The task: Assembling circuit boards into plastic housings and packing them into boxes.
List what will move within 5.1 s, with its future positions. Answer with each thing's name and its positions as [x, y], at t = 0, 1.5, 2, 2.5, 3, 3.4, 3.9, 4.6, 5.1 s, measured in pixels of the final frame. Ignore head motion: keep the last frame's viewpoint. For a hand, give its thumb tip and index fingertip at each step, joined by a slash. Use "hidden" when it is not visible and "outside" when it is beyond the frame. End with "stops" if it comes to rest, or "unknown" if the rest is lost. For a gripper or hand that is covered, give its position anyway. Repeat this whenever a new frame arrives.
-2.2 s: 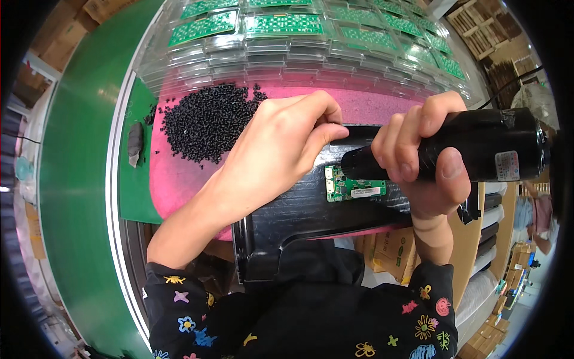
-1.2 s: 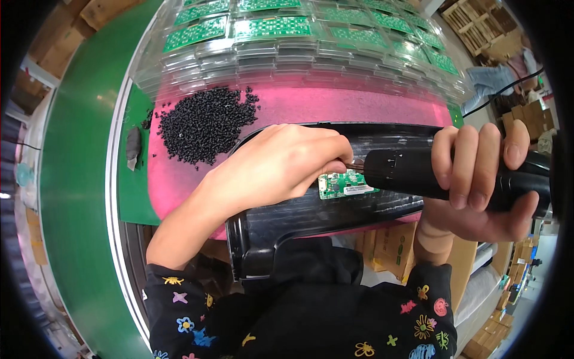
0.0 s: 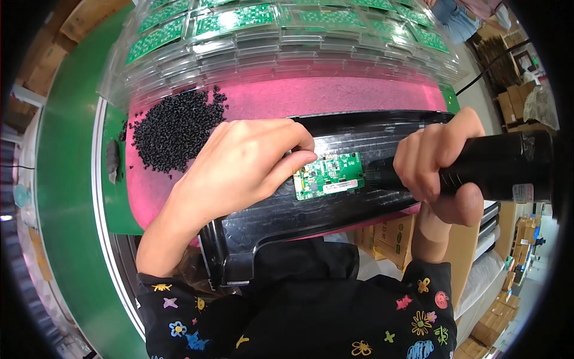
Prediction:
black electric screwdriver: [466, 168] [435, 174] [424, 192] [412, 188] [385, 172] [401, 150] [396, 57] [401, 69] [404, 78]
black plastic housing with circuit board: [327, 184] [327, 184] [327, 184] [327, 184] [327, 184] [327, 184] [348, 182] [355, 105] hidden
left hand: [303, 156]/[298, 147] [322, 163]/[306, 85] [281, 126]/[255, 88] [287, 113]/[276, 85] [268, 99]/[261, 76] [276, 114]/[274, 96] [270, 137]/[270, 118] [116, 213]/[106, 198] [43, 250]/[41, 219]
right hand: [468, 190]/[447, 143] [443, 225]/[406, 149] [368, 295]/[372, 199] [316, 277]/[332, 203] [294, 275]/[292, 206] [326, 269]/[311, 190] [444, 60]/[431, 55] [529, 165]/[539, 164] [481, 200]/[489, 206]

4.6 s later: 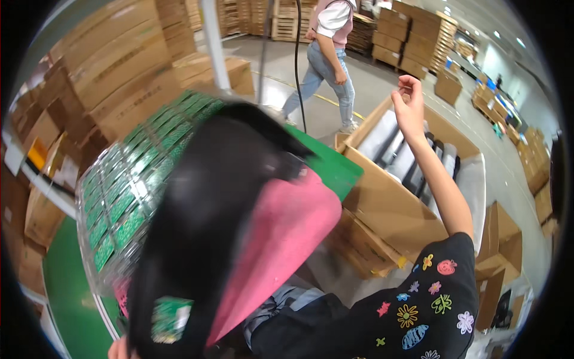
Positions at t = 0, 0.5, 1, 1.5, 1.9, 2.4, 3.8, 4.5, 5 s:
black plastic housing with circuit board: [197, 238] hidden hidden hidden outside stops
black plastic housing: [422, 166] [422, 166] [419, 163] [436, 115] [350, 209] [243, 272] stops
green circuit board: hidden hidden hidden hidden hidden hidden [183, 236] [230, 271] [232, 273]
right hand: [393, 92]/[400, 77] [410, 152]/[422, 146] [421, 153]/[421, 159] [460, 100]/[450, 98] [416, 148]/[388, 110] [290, 267]/[265, 266] [189, 252]/[170, 189] [262, 264]/[236, 243] [264, 264]/[238, 245]

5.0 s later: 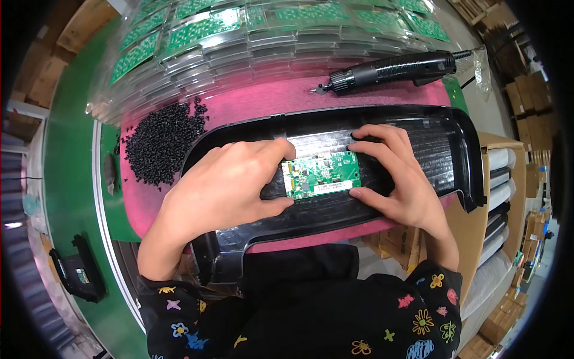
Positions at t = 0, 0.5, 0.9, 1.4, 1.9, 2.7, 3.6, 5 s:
black electric screwdriver: [392, 72] [392, 72] [393, 61] [417, 49] [421, 211] [410, 167] [430, 82] [338, 192]
left hand: [279, 201]/[288, 156] [263, 132]/[255, 104] [201, 126]/[203, 107] [195, 99]/[196, 91] [269, 145]/[270, 134] [279, 144]/[283, 130] [253, 170]/[290, 159] [285, 169]/[296, 142]
right hand: [360, 191]/[357, 148] [415, 145]/[422, 94] [432, 58]/[446, 34] [473, 25]/outside unknown

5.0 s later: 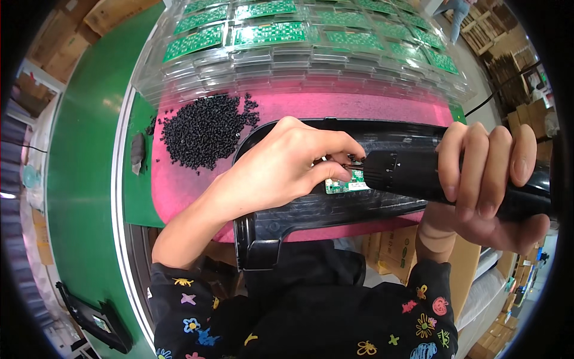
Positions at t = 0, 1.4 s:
black electric screwdriver: [457, 181] [438, 123]
left hand: [345, 174]/[358, 152] [317, 139]/[309, 137]
right hand: [534, 242]/[519, 166] [434, 135]/[389, 105]

